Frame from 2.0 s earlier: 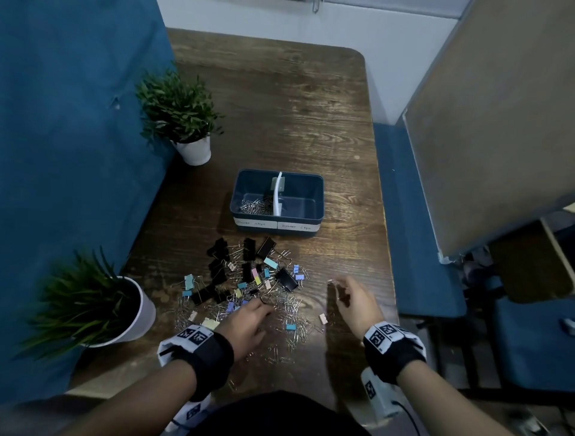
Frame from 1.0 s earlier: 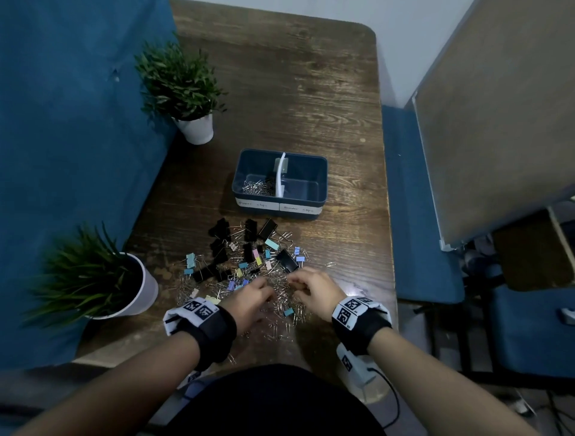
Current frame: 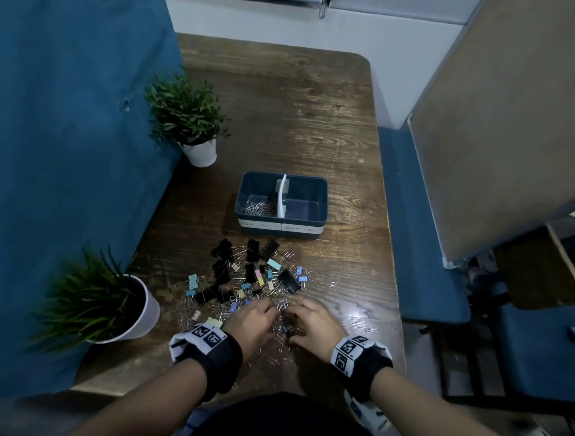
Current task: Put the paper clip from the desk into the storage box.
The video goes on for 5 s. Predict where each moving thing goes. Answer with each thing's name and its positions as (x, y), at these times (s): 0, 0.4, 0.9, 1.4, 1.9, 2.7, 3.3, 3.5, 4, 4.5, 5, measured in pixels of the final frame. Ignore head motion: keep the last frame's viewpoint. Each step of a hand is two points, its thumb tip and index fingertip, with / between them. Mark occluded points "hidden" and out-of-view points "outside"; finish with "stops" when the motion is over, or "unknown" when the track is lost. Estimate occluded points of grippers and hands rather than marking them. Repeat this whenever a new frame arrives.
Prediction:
bunch of silver paper clips: hidden (286, 317) (286, 316) (303, 314) (303, 279) hidden hidden hidden hidden hidden hidden
left hand: (275, 329)/(279, 306) (270, 332)/(287, 299) (275, 331)/(281, 319) (271, 319)/(274, 320) (261, 266)/(263, 262) (247, 218)/(251, 210) (251, 350)/(251, 325) (254, 376)/(257, 324) (225, 396)/(222, 349) (253, 366)/(244, 352) (253, 370)/(253, 342)
right hand: (288, 335)/(285, 303) (301, 322)/(290, 299) (299, 324)/(289, 309) (307, 327)/(304, 318) (302, 287)/(306, 276) (276, 258)/(271, 249) (312, 323)/(294, 318) (286, 347)/(274, 307) (285, 354)/(277, 329) (276, 339)/(270, 317) (277, 355)/(272, 321)

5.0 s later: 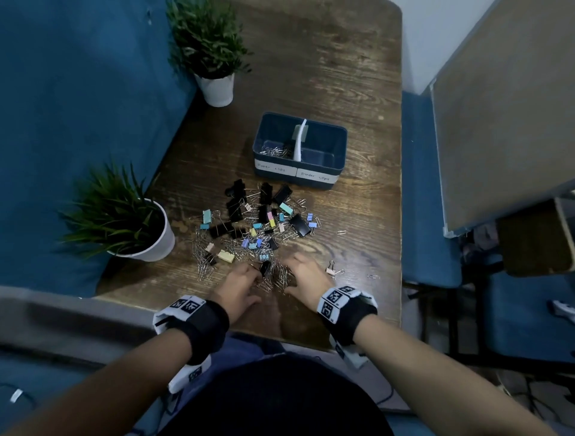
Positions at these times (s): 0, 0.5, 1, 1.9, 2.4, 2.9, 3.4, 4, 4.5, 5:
bunch of silver paper clips: (274, 279) (276, 274) (274, 268) (276, 259) (277, 143) (277, 148) hidden hidden hidden hidden
left hand: (261, 298)/(262, 275) (268, 287)/(274, 259) (266, 282)/(275, 262) (256, 251)/(257, 258) (268, 144)/(267, 145) (272, 149)/(274, 147) (236, 266)/(235, 248) (245, 252)/(253, 229) (250, 241)/(253, 221) (251, 261)/(249, 232)
right hand: (284, 287)/(281, 258) (288, 275)/(287, 250) (283, 278)/(274, 262) (284, 264)/(282, 256) (279, 144)/(284, 140) (279, 159)/(280, 152) (274, 289)/(275, 265) (289, 239)/(275, 226) (282, 243)/(283, 239) (271, 246)/(262, 228)

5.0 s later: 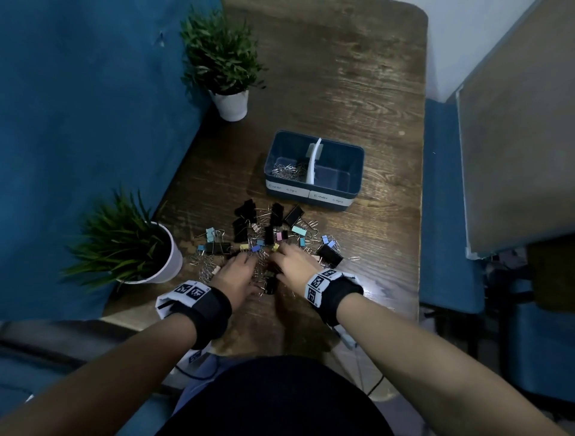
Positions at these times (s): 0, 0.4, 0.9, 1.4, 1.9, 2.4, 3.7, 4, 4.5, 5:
bunch of silver paper clips: hidden hidden hidden hidden hidden hidden (284, 276) (291, 269) (290, 168) hidden
left hand: (258, 287)/(257, 256) (254, 296)/(250, 256) (250, 280)/(240, 278) (250, 290)/(247, 273) (259, 287)/(266, 271) (252, 280)/(264, 264) (255, 289)/(269, 274) (259, 278)/(267, 276) (275, 174)/(277, 169) (278, 167)/(280, 159)
right hand: (280, 272)/(271, 252) (282, 277)/(268, 251) (289, 262)/(280, 255) (295, 269)/(287, 255) (283, 273)/(274, 265) (298, 276)/(282, 259) (296, 283)/(286, 272) (295, 274)/(294, 268) (293, 164)/(300, 156) (297, 187)/(296, 181)

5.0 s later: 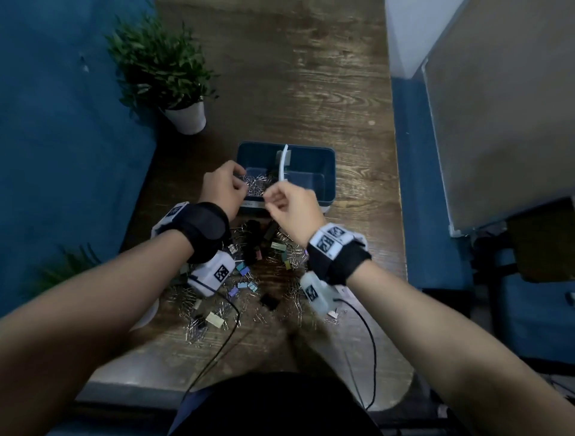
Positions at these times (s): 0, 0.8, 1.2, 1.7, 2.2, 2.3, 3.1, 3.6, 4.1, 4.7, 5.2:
left hand: (245, 185)/(245, 176) (267, 271)/(268, 249) (271, 276)/(271, 255) (273, 300)/(269, 275) (286, 305)/(289, 277) (283, 300)/(283, 274) (273, 302)/(284, 273) (249, 288)/(251, 262) (249, 318)/(237, 274) (256, 324)/(234, 279) (256, 311)/(250, 274)
right hand: (268, 205)/(265, 199) (333, 276)/(323, 268) (313, 251)/(298, 242) (292, 281)/(276, 271) (318, 299)/(306, 290) (333, 296)/(313, 289) (309, 317)/(294, 287) (284, 320)/(278, 267) (277, 311)/(268, 269) (277, 328)/(266, 272) (279, 304)/(261, 275)

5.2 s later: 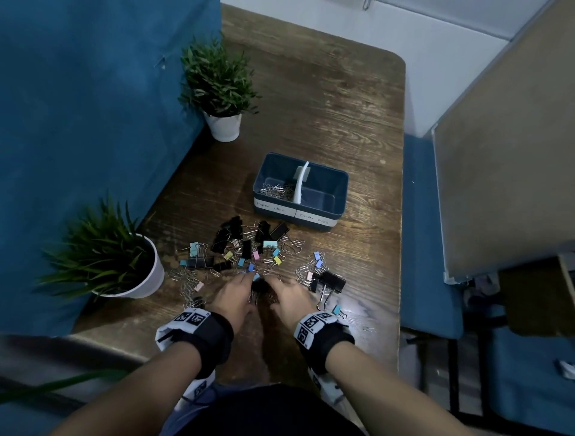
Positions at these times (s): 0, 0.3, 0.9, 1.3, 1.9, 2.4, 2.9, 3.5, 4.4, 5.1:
pale yellow binder clip: hidden hidden hidden (225, 302) (225, 302) (225, 302) (225, 302) (243, 307) (280, 275) (289, 274)
bunch of silver paper clips: hidden (260, 294) (282, 276) (282, 175) hidden hidden hidden hidden hidden hidden
left hand: (253, 304)/(255, 268) (248, 297)/(255, 276) (245, 275)/(252, 269) (275, 180)/(277, 171) (246, 232)/(249, 220) (206, 333)/(199, 293) (206, 336)/(197, 299) (232, 305)/(236, 287) (244, 305)/(241, 274) (236, 305)/(237, 285)
right hand: (276, 302)/(265, 271) (276, 291)/(269, 269) (286, 283)/(286, 276) (284, 177)/(288, 171) (281, 279)/(281, 268) (258, 319)/(259, 292) (258, 325)/(257, 284) (259, 308)/(244, 278) (290, 280)/(293, 266) (277, 284)/(267, 271)

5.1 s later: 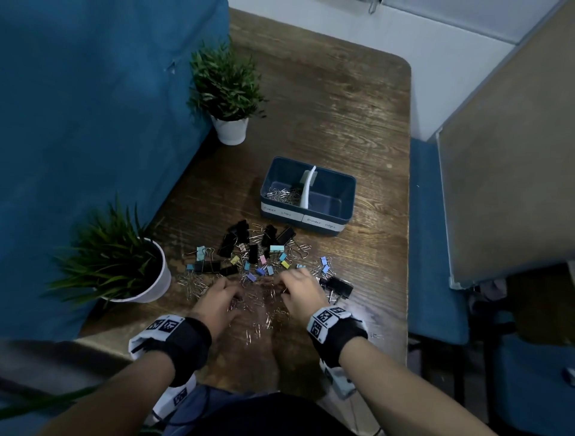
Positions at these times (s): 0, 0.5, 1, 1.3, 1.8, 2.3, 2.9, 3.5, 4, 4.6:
bunch of silver paper clips: (257, 310) (250, 311) (258, 312) (256, 308) (259, 300) (261, 293) (288, 180) (275, 191) hidden hidden
left hand: (243, 310)/(244, 290) (244, 316)/(251, 284) (253, 335)/(254, 288) (257, 326)/(255, 284) (248, 303)/(260, 291) (253, 299)/(255, 294) (287, 183)/(282, 181) (270, 199)/(272, 177) (254, 275)/(261, 256) (253, 292)/(255, 283)
right hand: (284, 288)/(275, 276) (259, 313)/(251, 285) (276, 316)/(257, 286) (261, 320)/(261, 278) (274, 310)/(258, 285) (271, 301)/(270, 288) (289, 174)/(298, 167) (286, 196)/(281, 183) (293, 261)/(274, 251) (275, 274)/(270, 275)

